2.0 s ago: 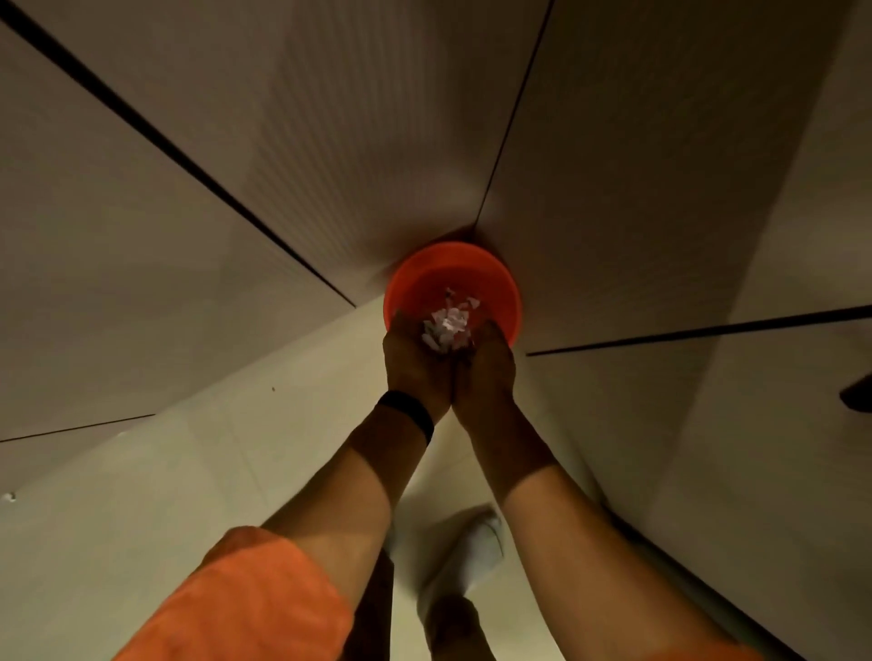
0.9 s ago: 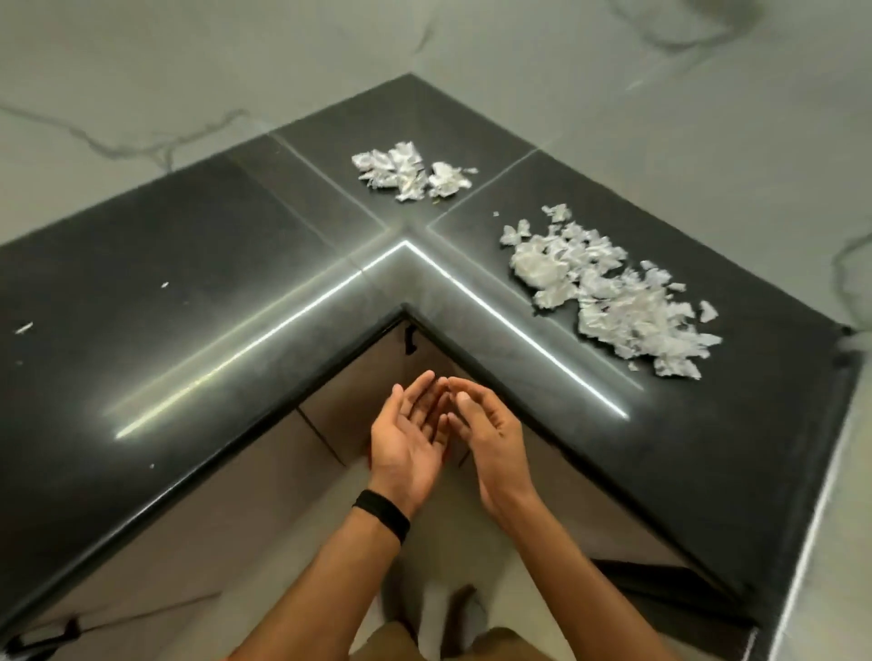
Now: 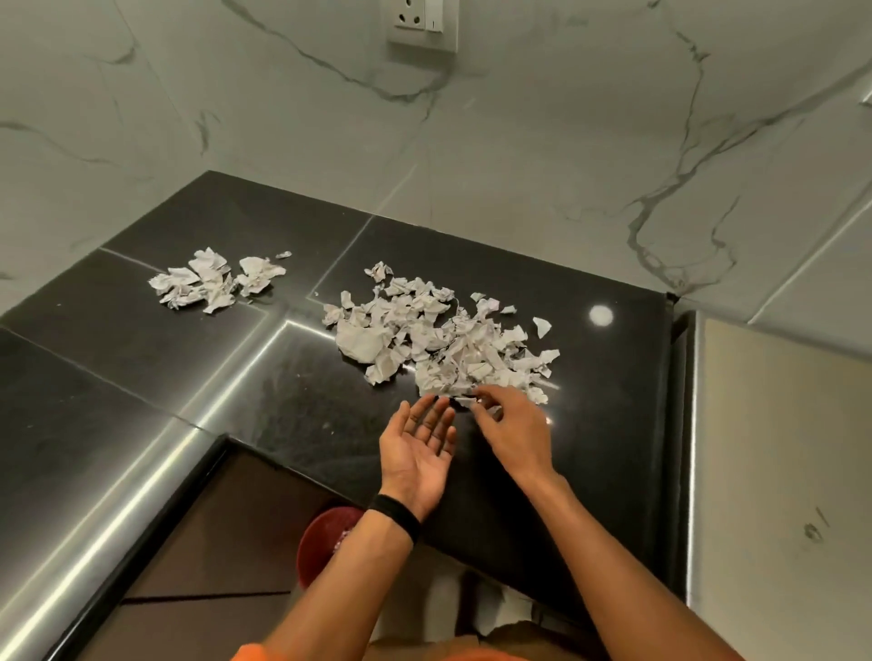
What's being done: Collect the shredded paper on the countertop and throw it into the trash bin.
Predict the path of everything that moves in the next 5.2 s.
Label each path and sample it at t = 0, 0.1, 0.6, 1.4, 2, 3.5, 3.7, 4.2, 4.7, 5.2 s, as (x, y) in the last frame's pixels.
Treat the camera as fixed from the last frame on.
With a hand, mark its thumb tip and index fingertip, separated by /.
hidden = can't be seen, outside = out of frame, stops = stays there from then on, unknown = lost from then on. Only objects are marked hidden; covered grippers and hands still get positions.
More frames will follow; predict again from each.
large handful of white paper scraps: (465, 401) (466, 398) (441, 430) (403, 414) (392, 424) (407, 418) (391, 418) (359, 411) (384, 405) (368, 406)
left hand: (412, 403)/(437, 399) (412, 400)/(435, 395) (423, 401)/(444, 398) (397, 388)/(419, 389) (396, 389)/(419, 395) (412, 391)/(433, 393) (392, 391)/(420, 390) (357, 386)/(385, 384) (378, 378)/(405, 379) (361, 379)/(390, 382)
right hand: (473, 402)/(473, 388) (468, 397)/(468, 384) (450, 421)/(449, 415) (411, 421)/(412, 408) (481, 402)/(485, 395) (418, 398)/(409, 384) (424, 387)/(420, 376) (438, 396)/(439, 379) (400, 404)/(399, 392) (426, 391)/(429, 383)

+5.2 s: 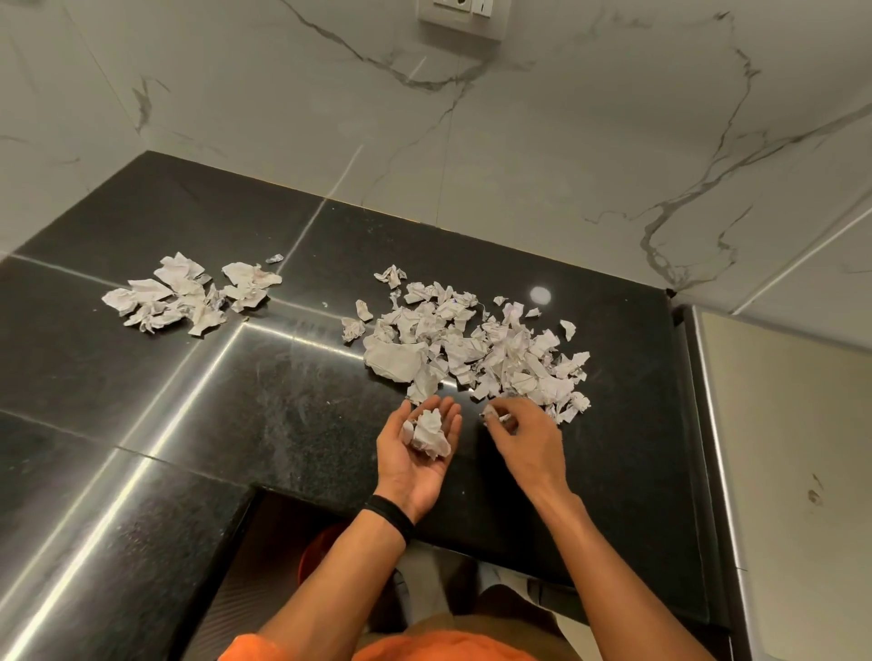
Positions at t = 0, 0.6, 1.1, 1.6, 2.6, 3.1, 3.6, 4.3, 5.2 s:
large handful of white paper scraps: (426, 432) (447, 431) (440, 431) (449, 421) (418, 423) (352, 430) (337, 424) (324, 415) (284, 365)
left hand: (416, 405)/(443, 403) (439, 403)/(468, 403) (429, 406)/(454, 405) (439, 403)/(462, 394) (409, 402)/(433, 395) (339, 409)/(360, 397) (320, 406)/(343, 392) (306, 396)/(326, 379) (273, 344)/(297, 330)
right hand: (488, 410)/(487, 401) (527, 399)/(525, 390) (516, 419)/(526, 412) (466, 417)/(471, 413) (430, 423)/(432, 408) (383, 398)/(380, 396) (368, 391)/(363, 380) (349, 336)/(341, 323) (278, 353)/(280, 346)

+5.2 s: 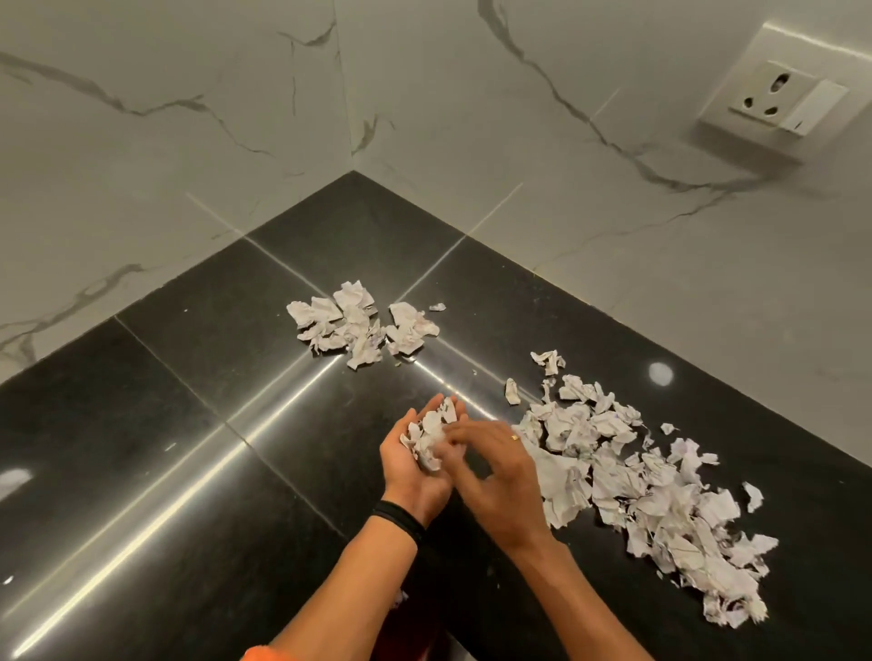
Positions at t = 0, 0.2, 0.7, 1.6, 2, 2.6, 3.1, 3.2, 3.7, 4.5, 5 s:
large handful of white paper scraps: (428, 436) (426, 420) (422, 407) (410, 401) (408, 394) (393, 384) (380, 368) (383, 372) (352, 384) (377, 384) (372, 388)
long torn white paper scrap: hidden hidden hidden hidden hidden hidden hidden hidden (351, 301) (318, 352) (327, 393)
left hand: (424, 412)/(449, 403) (418, 399)/(444, 387) (415, 381)/(442, 375) (402, 376)/(426, 370) (398, 370)/(423, 361) (382, 360)/(408, 351) (370, 340)/(392, 331) (373, 343)/(394, 334) (342, 362)/(366, 349) (364, 361)/(390, 350) (361, 364)/(386, 353)
right hand: (442, 447)/(444, 436) (501, 390)/(504, 369) (437, 386)/(435, 371) (477, 367)/(470, 364) (435, 370)/(435, 357) (437, 319)/(432, 308) (423, 315)/(418, 310) (399, 339)/(393, 329) (402, 329)/(412, 323) (392, 359)/(392, 352) (382, 372)/(385, 363)

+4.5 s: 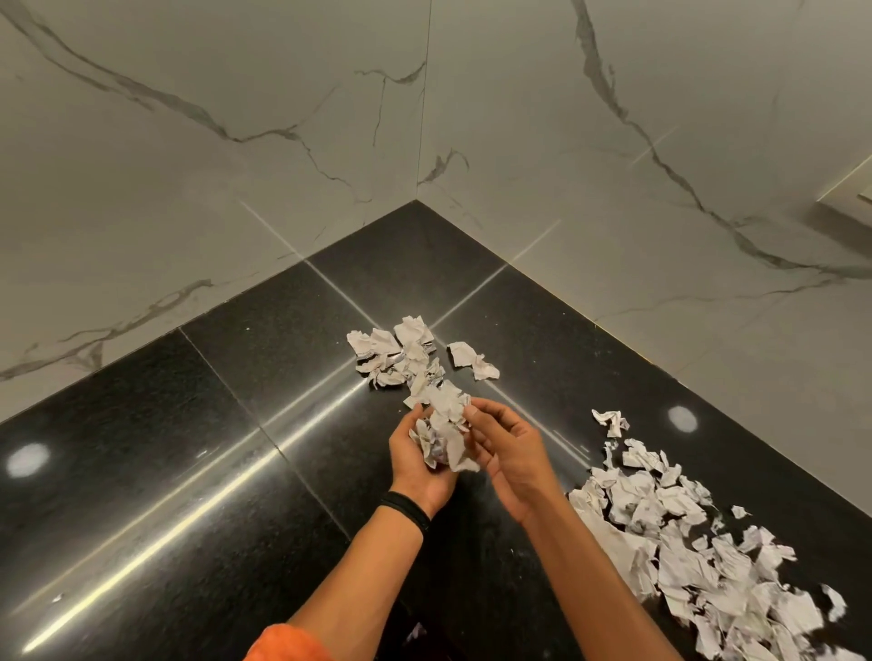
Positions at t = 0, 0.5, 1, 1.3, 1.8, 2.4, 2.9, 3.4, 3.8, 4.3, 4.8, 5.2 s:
large handful of white paper scraps: (441, 432) (434, 434) (422, 434) (422, 440) (433, 448) (431, 455) (414, 442) (404, 433) (415, 432) (411, 421) (428, 418) (417, 410)
long torn white paper scrap: (459, 443) (470, 493) (470, 493) (476, 544) (488, 502) hidden hidden hidden hidden hidden hidden hidden
left hand: (429, 406)/(457, 398) (425, 408)/(451, 399) (411, 411)/(441, 400) (411, 417)/(440, 405) (422, 426)/(449, 417) (428, 424)/(456, 417) (401, 417)/(433, 404) (395, 406)/(423, 393) (412, 403)/(438, 389) (402, 396)/(429, 381) (421, 392)/(446, 380) (404, 385)/(434, 369)
right hand: (468, 414)/(465, 404) (453, 424)/(457, 414) (477, 488)/(457, 453) (456, 518)/(463, 483) (487, 475)/(484, 459) (434, 452)/(432, 442) (468, 401)/(463, 388) (449, 394)/(446, 385) (433, 426)/(427, 408) (484, 368)/(484, 355) (448, 412)/(455, 404) (462, 346)/(461, 348)

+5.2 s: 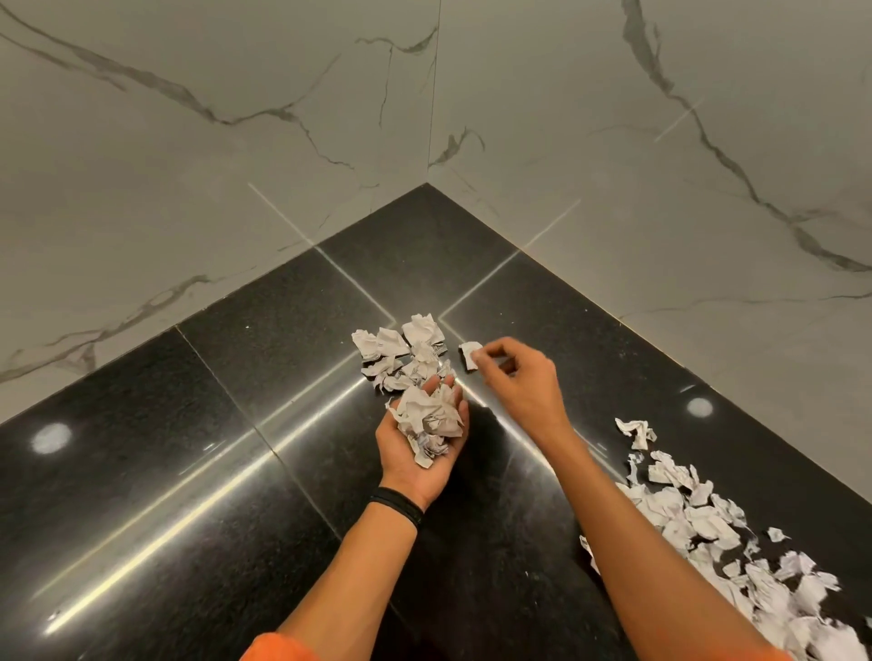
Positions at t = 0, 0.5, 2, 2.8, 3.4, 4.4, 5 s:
large handful of white paper scraps: (426, 423) (410, 426) (380, 435) (317, 438) (320, 431) (377, 496) outside
left hand: (413, 394)/(445, 377) (394, 397)/(426, 379) (367, 409)/(395, 388) (297, 413)/(332, 388) (304, 411)/(331, 386) (376, 444)/(404, 435) outside
right hand: (477, 354)/(475, 356) (467, 363)/(464, 352) (401, 428)/(406, 403) (381, 339)/(381, 333) (387, 309)/(383, 306) (427, 463)/(410, 439) outside

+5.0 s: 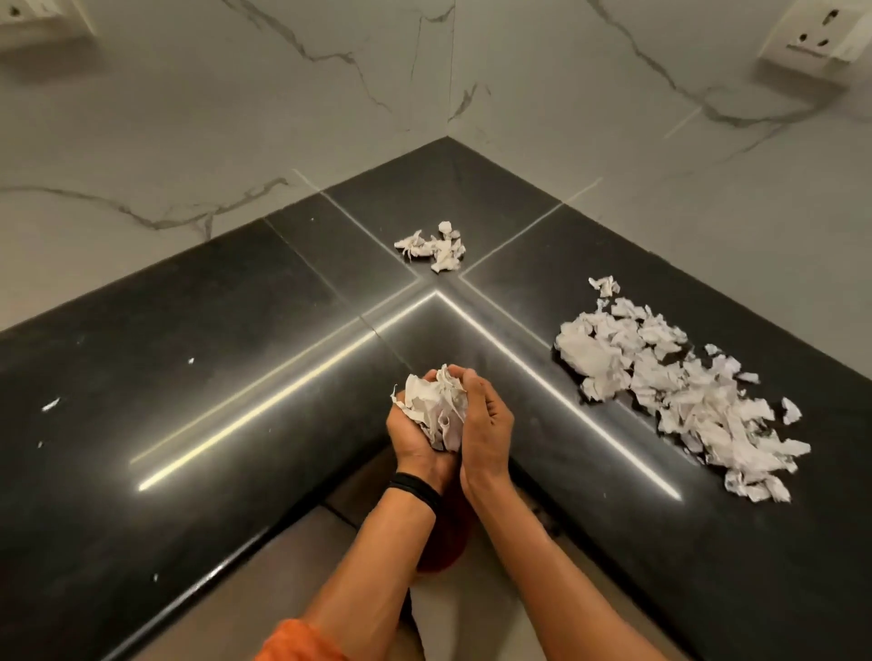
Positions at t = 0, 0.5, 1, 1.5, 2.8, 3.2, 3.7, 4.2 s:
large handful of white paper scraps: (435, 406) (424, 520) (427, 529) (432, 527) stops
left hand: (417, 377)/(443, 372) (415, 509)/(437, 504) (408, 526)/(427, 522) (406, 526)/(426, 521) (400, 444)/(427, 443) (385, 366)/(413, 364) (404, 293)/(421, 294) (405, 256)/(419, 260)
right hand: (467, 377)/(448, 372) (449, 506)/(443, 498) (439, 528)/(433, 524) (446, 530)/(439, 527) (427, 462)/(421, 448) (423, 386)/(420, 375) (446, 299)/(441, 295) (448, 265)/(448, 258)

